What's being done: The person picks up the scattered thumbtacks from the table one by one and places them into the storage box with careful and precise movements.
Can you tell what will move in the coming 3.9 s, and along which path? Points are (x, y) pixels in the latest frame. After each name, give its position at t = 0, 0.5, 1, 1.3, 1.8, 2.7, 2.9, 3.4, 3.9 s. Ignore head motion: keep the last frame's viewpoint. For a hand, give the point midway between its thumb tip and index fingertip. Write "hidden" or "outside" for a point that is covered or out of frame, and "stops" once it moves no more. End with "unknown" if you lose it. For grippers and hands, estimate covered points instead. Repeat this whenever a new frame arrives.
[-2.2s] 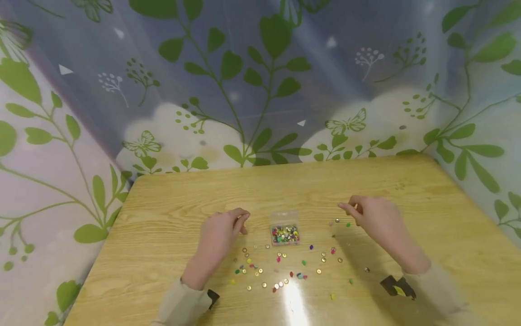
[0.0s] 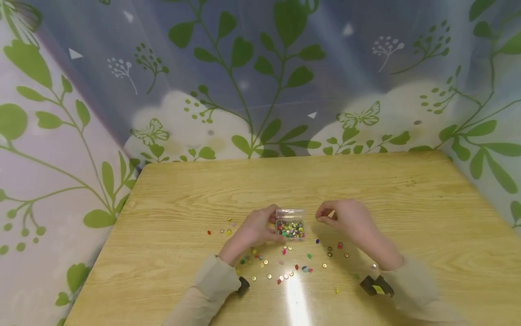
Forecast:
green thumbtack: (317, 218) (300, 222) hidden hidden hidden hidden hidden hidden hidden
silver thumbtack: (345, 215) (345, 215) (345, 215) (345, 215) (345, 215) (345, 214) (342, 207) (330, 211) (304, 218)
right hand: (315, 217) (301, 220) (300, 217) (307, 208) (328, 194) (341, 210) (340, 207) (325, 210) (302, 216)

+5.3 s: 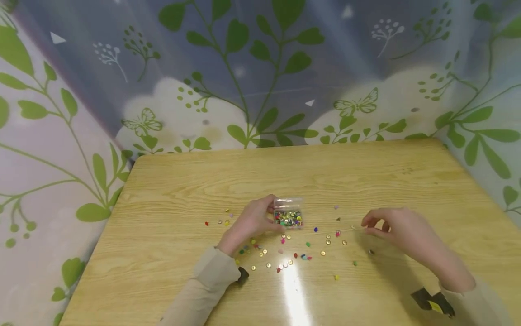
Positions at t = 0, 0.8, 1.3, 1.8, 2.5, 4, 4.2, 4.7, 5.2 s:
silver thumbtack: (371, 252) (369, 254) (349, 237) (318, 222) (297, 208) hidden hidden hidden hidden
gold thumbtack: (353, 227) (353, 227) (353, 227) (353, 227) (353, 227) (353, 227) (353, 227) (353, 225) (346, 216)
right hand: (357, 226) (363, 250) (344, 234) (317, 222) (297, 207) (328, 190) (339, 205) (347, 223) (344, 215)

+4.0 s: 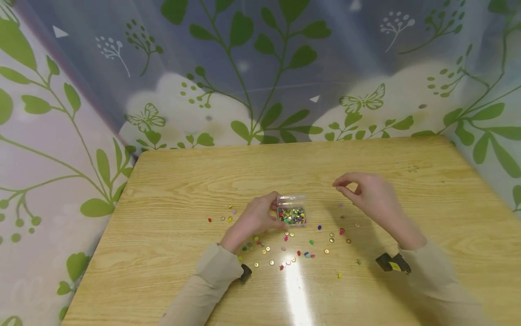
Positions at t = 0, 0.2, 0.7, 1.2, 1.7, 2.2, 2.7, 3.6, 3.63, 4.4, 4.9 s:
gold thumbtack: (357, 225) (357, 225) (357, 224) (351, 215) (329, 211) (301, 202) (298, 205) hidden hidden hidden hidden
green thumbtack: (358, 262) (358, 262) (358, 262) (358, 262) (358, 262) (358, 262) (358, 262) (358, 262) (358, 262) (357, 261) (343, 237)
right hand: (332, 188) (343, 203) (351, 222) (348, 213) (327, 210) (301, 201) (297, 204) (339, 213) (340, 217) (350, 260) (339, 237)

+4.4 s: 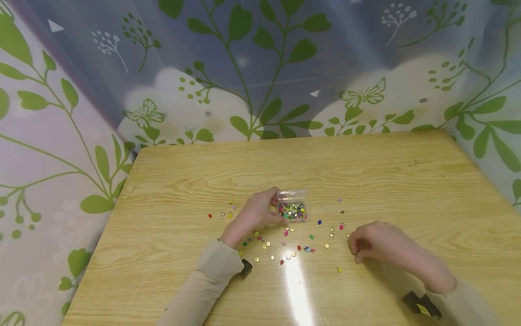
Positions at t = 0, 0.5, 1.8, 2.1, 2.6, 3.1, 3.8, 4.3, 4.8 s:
green thumbtack: (357, 256) (343, 232) (298, 202) hidden hidden hidden hidden hidden hidden
lilac thumbtack: (339, 200) (339, 200) (339, 200) (339, 200) (339, 200) (339, 200) (336, 201) (326, 203) (305, 206)
right hand: (350, 255) (339, 232) (298, 202) (298, 201) (326, 181) (335, 196) (332, 201) (324, 203) (305, 204)

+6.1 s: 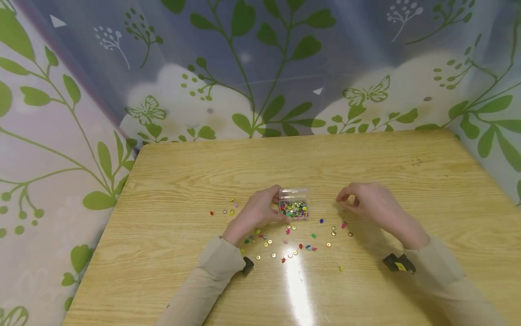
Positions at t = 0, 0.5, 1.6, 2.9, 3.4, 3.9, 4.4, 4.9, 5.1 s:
dark metallic thumbtack: (344, 210) (343, 211) (323, 201) hidden hidden hidden hidden hidden hidden
gold thumbtack: (350, 234) (350, 234) (350, 234) (350, 234) (350, 234) (349, 234) (340, 223) (319, 207) (309, 201)
right hand: (336, 202) (339, 210) (322, 198) (318, 197) (341, 225) (344, 231) (335, 219) (315, 207) (307, 200)

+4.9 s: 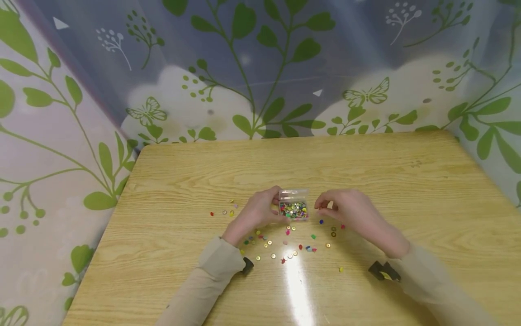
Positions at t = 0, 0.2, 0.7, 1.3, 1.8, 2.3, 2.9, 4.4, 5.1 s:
gold thumbtack: (318, 208) (309, 202) hidden hidden hidden hidden hidden hidden hidden
yellow thumbtack: (341, 269) (341, 269) (341, 269) (341, 269) (339, 270) (334, 255) (320, 217) hidden hidden
right hand: (315, 208) (307, 201) (301, 199) (327, 227) (333, 268) (332, 252) (319, 215) (337, 210) (338, 212)

